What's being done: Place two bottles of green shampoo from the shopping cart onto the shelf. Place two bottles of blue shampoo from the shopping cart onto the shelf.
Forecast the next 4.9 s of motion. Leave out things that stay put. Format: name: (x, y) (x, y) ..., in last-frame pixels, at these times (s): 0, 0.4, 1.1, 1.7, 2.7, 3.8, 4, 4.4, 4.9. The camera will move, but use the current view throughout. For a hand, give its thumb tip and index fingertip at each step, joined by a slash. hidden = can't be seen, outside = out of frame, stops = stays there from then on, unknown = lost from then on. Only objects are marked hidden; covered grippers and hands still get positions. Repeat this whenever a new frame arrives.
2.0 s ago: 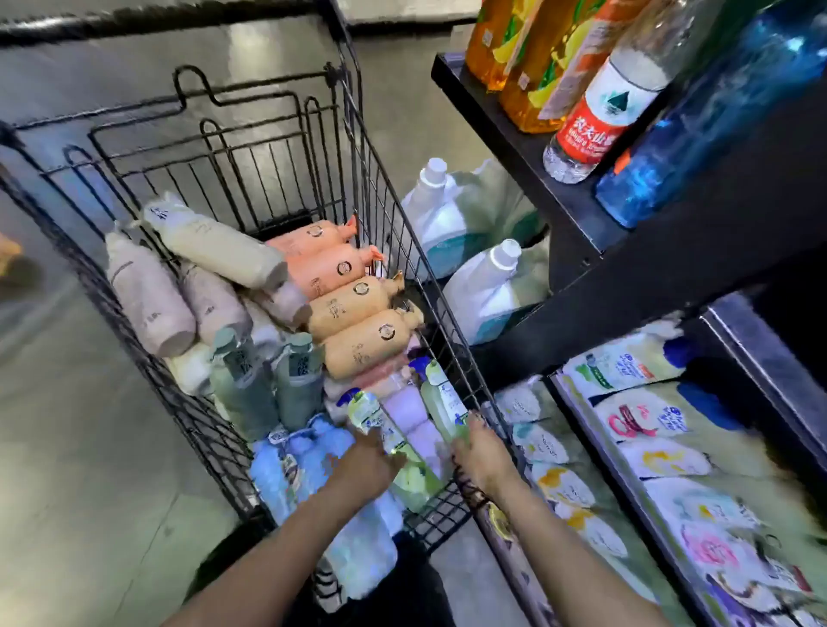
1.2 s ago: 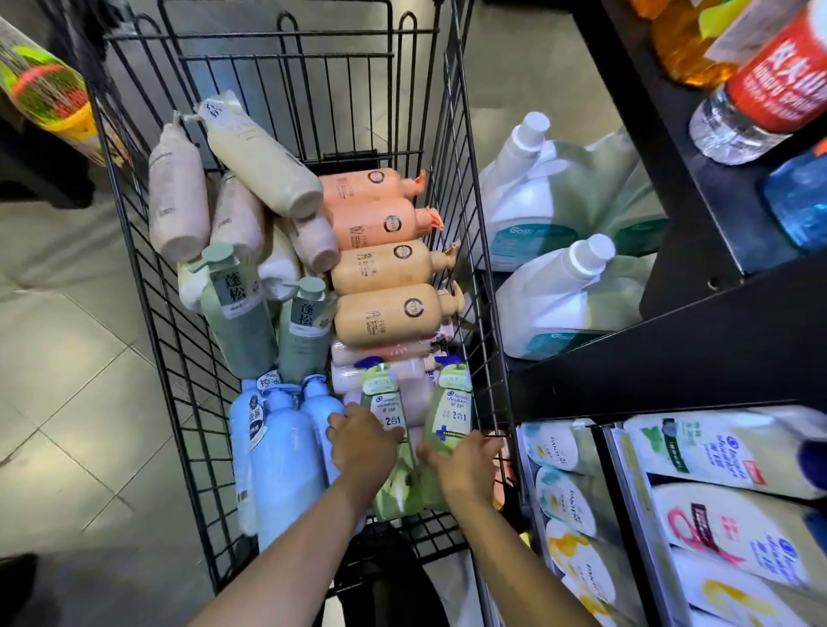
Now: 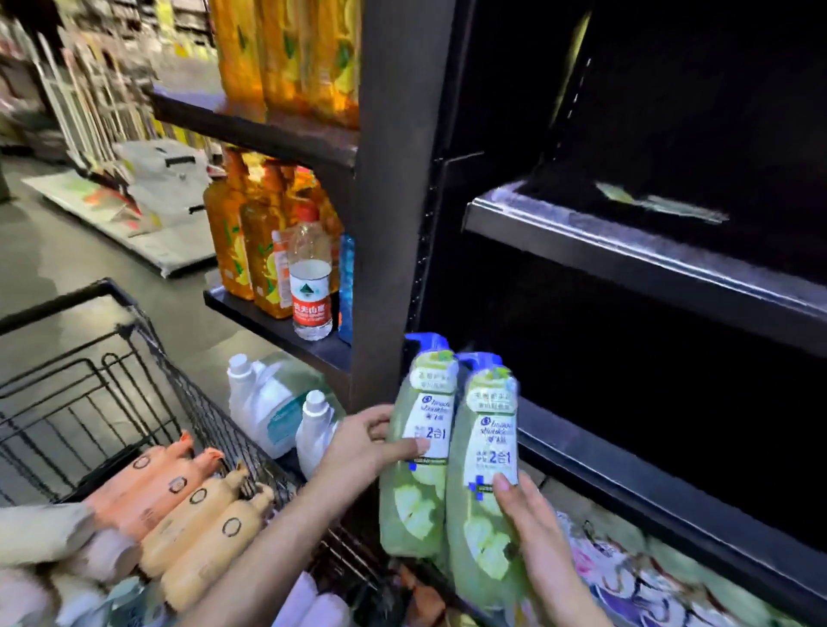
green apple shampoo bottle with blue pump: (420, 452) (505, 349) (512, 329) hidden hidden hidden hidden hidden hidden
green apple shampoo bottle with blue pump: (485, 485) (563, 407) (582, 396) (512, 342) (496, 323) hidden hidden hidden hidden
left hand: (430, 456)/(418, 425) (507, 351)/(499, 334) (503, 338)/(499, 308) (447, 389)/(434, 366) (446, 403)/(431, 371) outside outside outside outside
right hand: (482, 483)/(489, 468) (560, 413)/(547, 400) (569, 406)/(579, 384) (507, 362)/(518, 344) (481, 340)/(498, 335) outside outside outside outside

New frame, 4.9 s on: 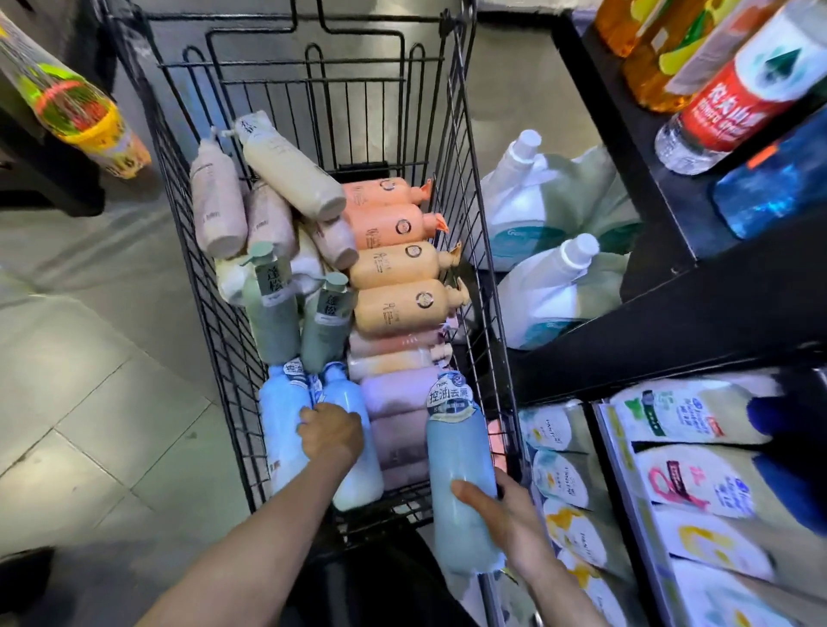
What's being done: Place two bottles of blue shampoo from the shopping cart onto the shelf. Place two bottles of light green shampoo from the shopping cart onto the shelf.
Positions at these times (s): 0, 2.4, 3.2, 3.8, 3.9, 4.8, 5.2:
blue shampoo pump bottle: (461, 476) hidden outside outside outside outside outside
blue shampoo pump bottle: (349, 440) hidden outside outside outside outside outside

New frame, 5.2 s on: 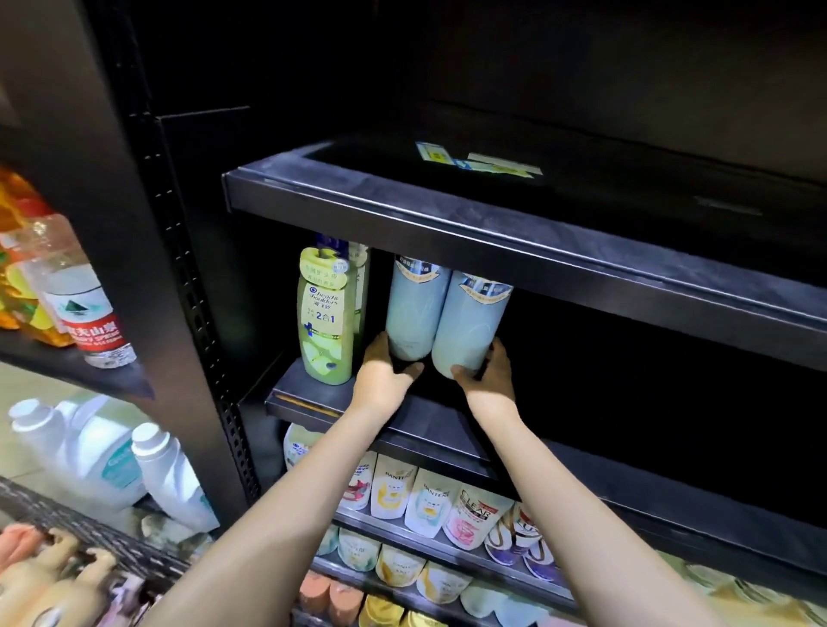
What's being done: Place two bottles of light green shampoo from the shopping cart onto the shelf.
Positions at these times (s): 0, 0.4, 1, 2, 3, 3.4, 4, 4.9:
blue shampoo pump bottle: hidden outside outside outside outside outside outside (414, 379)
blue shampoo pump bottle: hidden outside outside hidden outside outside outside (490, 397)
left hand: (421, 367)/(397, 339) outside outside outside outside outside outside/(158, 614) (432, 376)/(402, 335)
right hand: (453, 368)/(490, 337) (255, 604)/(252, 540) outside outside outside outside outside/(295, 618) (481, 401)/(477, 361)

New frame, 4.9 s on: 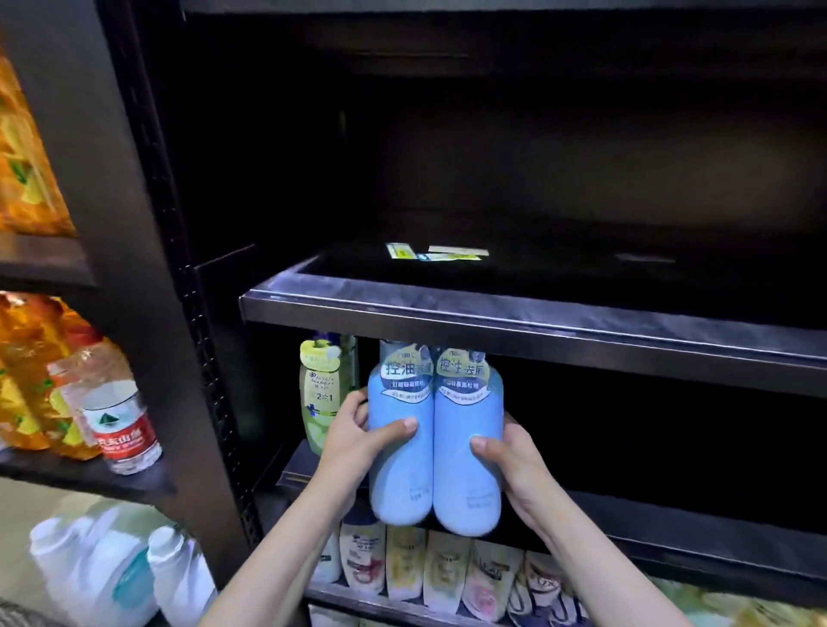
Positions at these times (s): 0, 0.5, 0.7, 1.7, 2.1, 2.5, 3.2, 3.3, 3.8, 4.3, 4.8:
blue shampoo pump bottle: (401, 437) (400, 417) (401, 419) (393, 405) (394, 405) (388, 408) stops
blue shampoo pump bottle: (468, 445) (464, 429) (463, 430) (453, 414) stops
left hand: (419, 434)/(391, 403) (410, 433)/(389, 389) (417, 443)/(383, 403) (414, 450)/(378, 446) (415, 455)/(372, 431) (364, 556)/(333, 504) outside outside outside outside outside
right hand: (462, 449)/(459, 417) (462, 458)/(468, 411) (450, 475)/(470, 418) (426, 465)/(474, 437) (430, 469)/(462, 462) (414, 541)/(442, 488) outside outside outside outside outside

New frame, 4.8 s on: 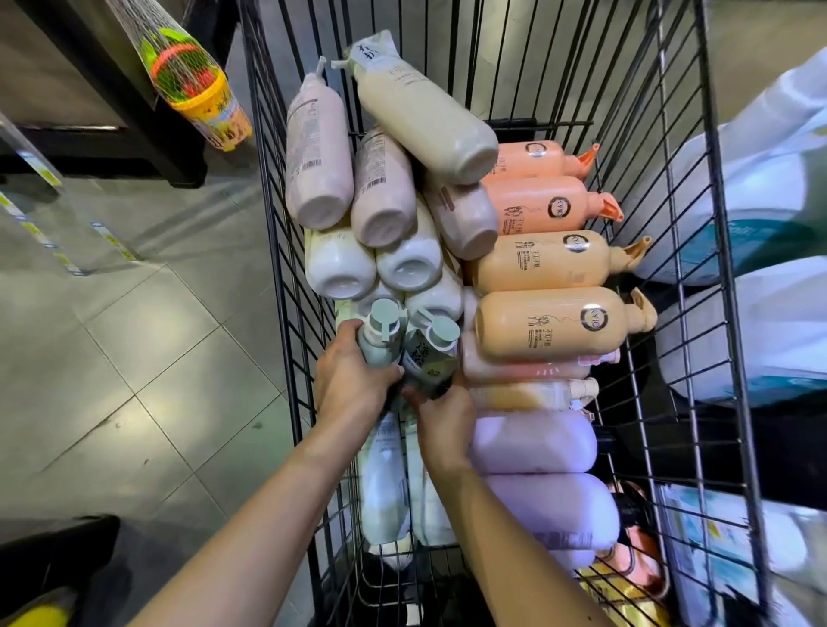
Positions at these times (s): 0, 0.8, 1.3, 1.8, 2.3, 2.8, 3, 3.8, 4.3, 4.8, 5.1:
sage green shampoo pump bottle: (430, 358) outside hidden hidden hidden hidden hidden hidden hidden hidden hidden

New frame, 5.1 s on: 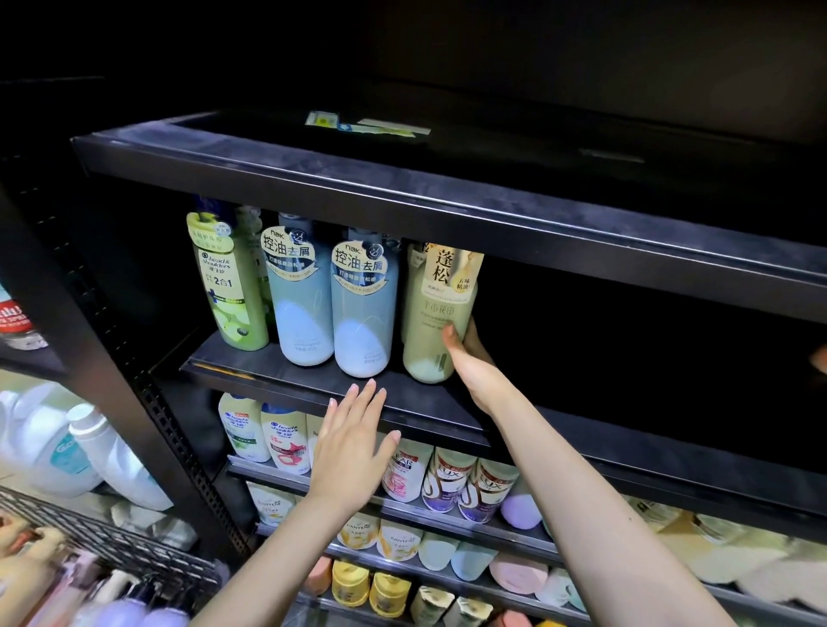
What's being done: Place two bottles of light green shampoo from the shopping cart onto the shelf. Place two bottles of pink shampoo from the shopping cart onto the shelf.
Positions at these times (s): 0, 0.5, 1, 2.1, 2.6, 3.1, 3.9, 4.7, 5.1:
sage green shampoo pump bottle: (439, 314) (430, 312) (431, 310) (404, 326) stops
left hand: (395, 429)/(381, 380) (394, 431)/(382, 380) (394, 425)/(381, 378) outside outside outside outside outside unknown
right hand: (443, 326)/(450, 306) (435, 320)/(443, 309) (427, 358)/(451, 326) (191, 611)/(210, 555) outside outside outside outside unknown

